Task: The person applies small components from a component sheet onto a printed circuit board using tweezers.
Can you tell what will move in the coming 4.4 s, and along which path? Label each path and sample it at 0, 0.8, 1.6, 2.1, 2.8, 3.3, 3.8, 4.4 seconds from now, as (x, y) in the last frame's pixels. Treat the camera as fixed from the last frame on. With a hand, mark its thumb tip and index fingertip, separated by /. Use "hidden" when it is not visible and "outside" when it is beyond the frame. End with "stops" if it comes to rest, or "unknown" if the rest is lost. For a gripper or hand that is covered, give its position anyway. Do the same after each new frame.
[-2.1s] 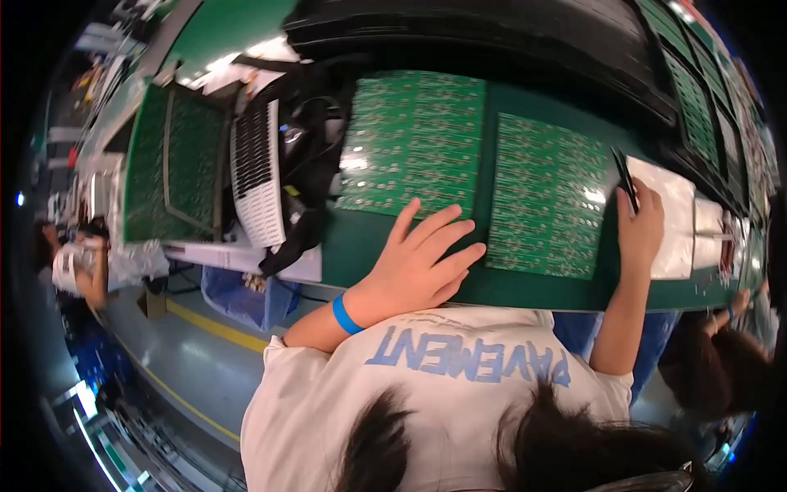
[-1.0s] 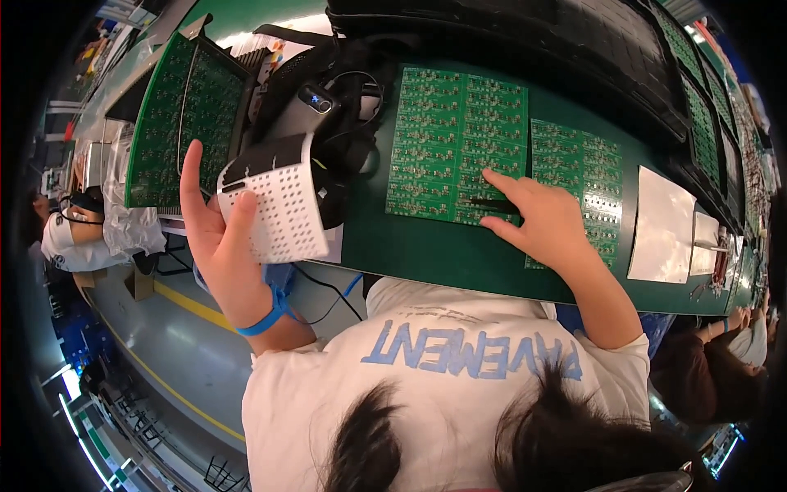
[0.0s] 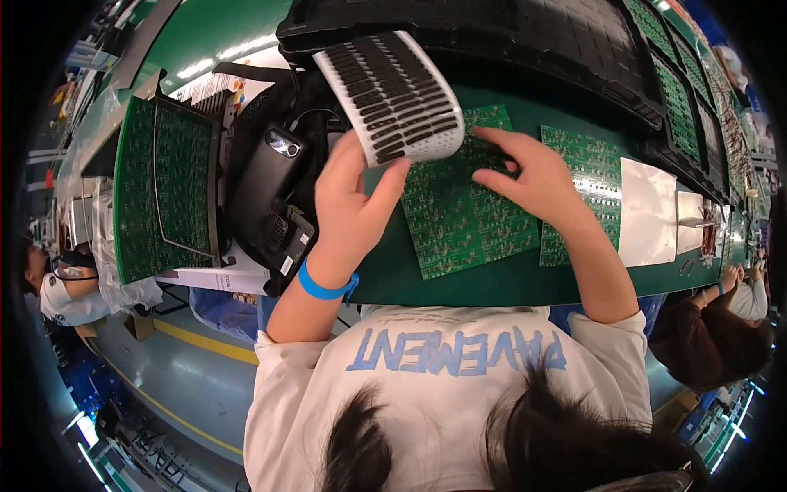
white sheet of black foam pads: (393, 98) (430, 158) (419, 161) (406, 162) (299, 131) (326, 122) (348, 137) (361, 153)
black tweezers: (497, 157) (468, 201) (456, 208) (451, 214) (452, 210) (447, 227) (448, 232) (462, 239)
green circuit board panel: (467, 194) (455, 244) stops
small black foam pad: hidden (414, 193) (406, 212) (409, 222) (417, 213) (408, 236) (414, 237) (424, 245)
left hand: (416, 165)/(413, 139) (430, 208)/(436, 183) (417, 231)/(432, 199) (411, 227)/(422, 203) (311, 187)/(310, 147) (366, 153)/(386, 150) (390, 184)/(408, 184) (408, 207)/(422, 197)
right hand: (489, 170)/(489, 129) (475, 206)/(478, 180) (478, 213)/(484, 189) (476, 216)/(482, 195) (477, 204)/(477, 197) (467, 227)/(469, 216) (474, 232)/(475, 216) (488, 244)/(487, 222)

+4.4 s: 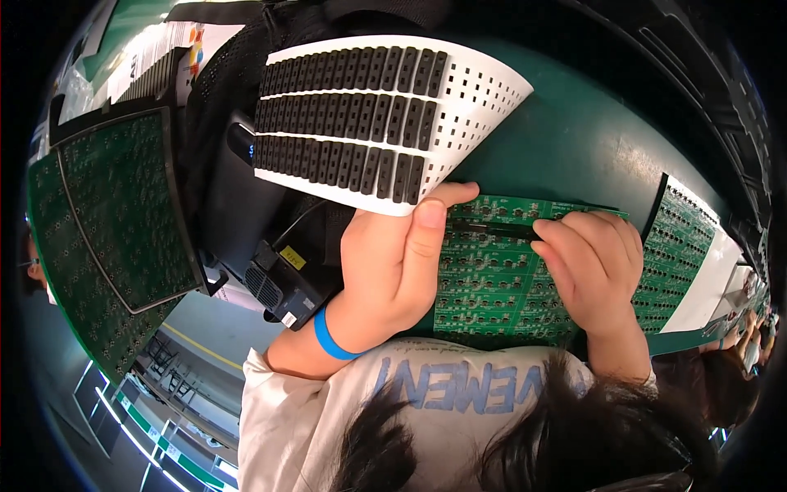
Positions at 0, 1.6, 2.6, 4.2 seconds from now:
white sheet of black foam pads: (381, 121) (363, 138) stops
black tweezers: (514, 230) (502, 245) hidden (503, 246)
small black foam pad: (465, 228) (444, 237) hidden (441, 238)
left hand: (451, 195)/(473, 175) (431, 224)/(454, 190) (429, 227)/(451, 193) (421, 226)/(440, 194)
right hand: (544, 242)/(553, 221) (539, 258)/(544, 237) unknown

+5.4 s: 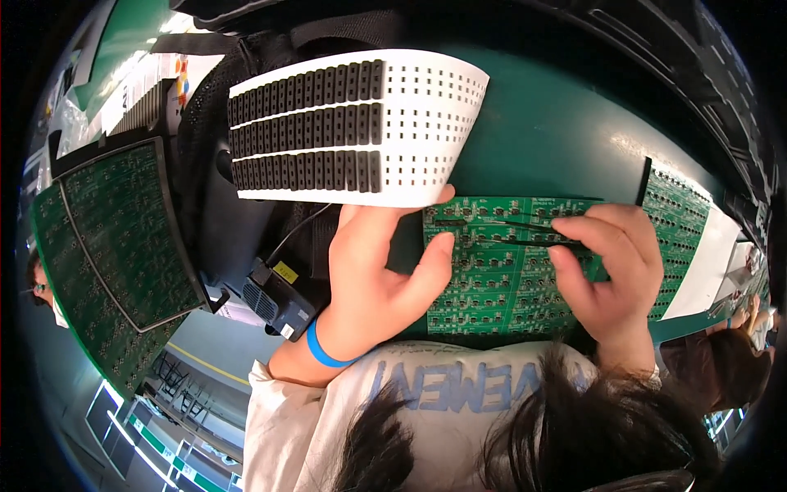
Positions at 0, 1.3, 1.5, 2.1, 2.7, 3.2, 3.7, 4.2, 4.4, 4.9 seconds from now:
white sheet of black foam pads: (357, 125) (319, 77) (355, 73) (306, 75) (431, 105) (468, 144) (468, 134) (387, 99) (395, 102) (400, 137)
black tweezers: (535, 234) (679, 205) (678, 206) (551, 235) (582, 214) (564, 230) (564, 233) (560, 207) (559, 213) (552, 224)
green circuit board panel: (510, 264) (510, 264) (510, 264) (502, 251) (498, 261) stops
small black foam pad: hidden hidden hidden hidden hidden (520, 226) (527, 235) (523, 203) (523, 208) (518, 220)
left hand: (451, 234)/(448, 184) (354, 141)/(355, 108) (381, 141)/(382, 113) (371, 143)/(385, 111) (446, 197)/(459, 172) (461, 229)/(478, 200) (466, 230)/(477, 198) (441, 196)/(439, 172) (441, 203)/(439, 176) (428, 221)/(430, 196)
right hand: (561, 249)/(571, 225) (658, 189)/(693, 190) (662, 197)/(695, 197) (549, 251)/(570, 198) (599, 224)/(615, 205) (588, 238)/(600, 216) (585, 243)/(598, 225) (579, 219)/(590, 203) (581, 224)/(591, 204) (577, 235)/(584, 212)

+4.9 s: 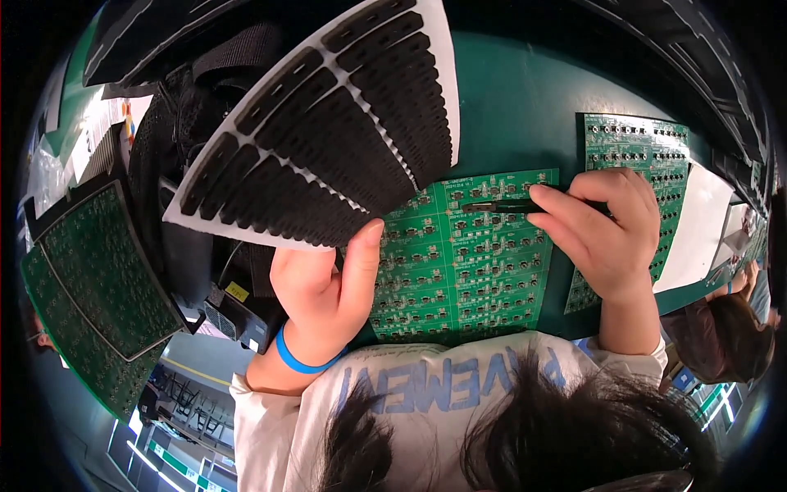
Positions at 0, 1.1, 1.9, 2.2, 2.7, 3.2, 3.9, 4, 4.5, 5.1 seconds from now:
white sheet of black foam pads: (338, 141) (348, 157) (352, 163) (353, 167) (354, 167) (359, 172) (348, 167) stops
black tweezers: (516, 207) (519, 215) (521, 216) (520, 217) (519, 215) (521, 214) stops
left hand: (381, 223)/(377, 197) (389, 238)/(386, 216) stops

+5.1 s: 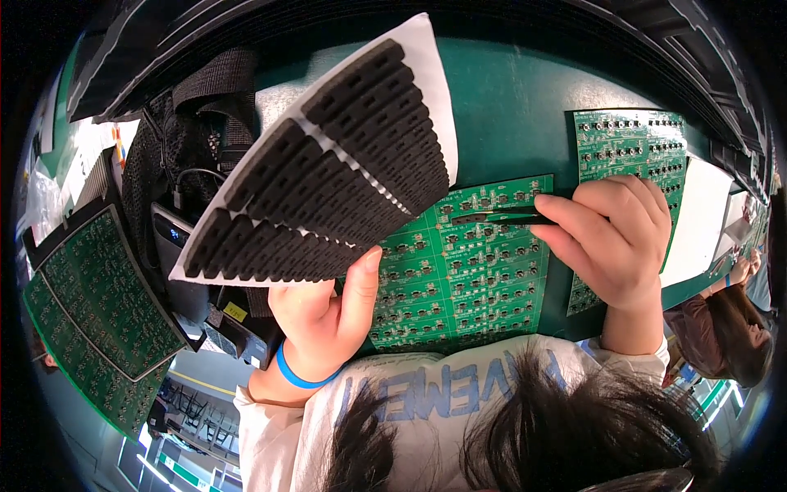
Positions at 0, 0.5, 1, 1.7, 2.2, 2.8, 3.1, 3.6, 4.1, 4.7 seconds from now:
white sheet of black foam pads: (334, 175) (345, 171) (342, 175) (344, 186) (339, 191) (335, 190) (328, 156) (374, 154) (289, 123) (296, 135)
black tweezers: (520, 215) (521, 219) (522, 213) (521, 215) (514, 215) (519, 215) (531, 230) (508, 221) (519, 211) (517, 222)
small black foam pad: hidden hidden hidden hidden hidden hidden hidden (457, 228) (480, 217) (480, 227)
left hand: (378, 247)/(379, 226) (386, 245)/(385, 227) (380, 247)/(381, 230) (384, 253)/(385, 233) (380, 251)/(381, 235) (379, 249)/(381, 232) (379, 264)/(373, 239) (398, 256)/(401, 224) (360, 213)/(352, 189) (367, 223)/(356, 199)

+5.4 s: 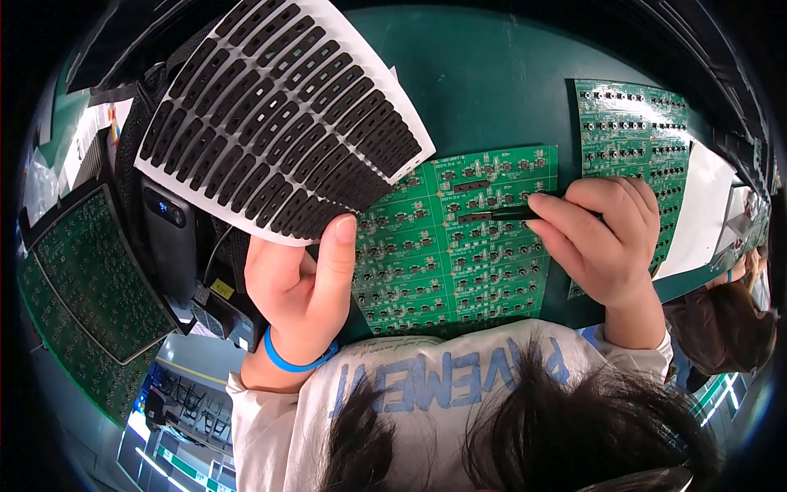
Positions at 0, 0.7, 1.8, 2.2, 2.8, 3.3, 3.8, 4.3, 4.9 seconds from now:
white sheet of black foam pads: (283, 121) (284, 121) (292, 115) (292, 119) (293, 118) (291, 119) (300, 118) (357, 129) (378, 137)
black tweezers: (516, 213) (525, 214) (527, 208) (526, 214) (528, 210) (519, 213) (529, 212) (528, 242) (514, 218)
left hand: (356, 215)/(344, 189) (357, 218)/(345, 193) (358, 209)/(350, 182) (358, 213)/(350, 187) (357, 213)/(347, 185) (353, 213)/(345, 187) (365, 213)/(358, 188) (388, 242)/(383, 217) (400, 250)/(402, 218)
right hand: (549, 217)/(550, 195) (554, 219)/(558, 195) (561, 212)/(566, 191) (560, 217)/(564, 198) (560, 212)/(566, 194) (557, 213)/(558, 195) (567, 216)/(571, 197) (551, 240)/(567, 224) (543, 220)/(561, 206)

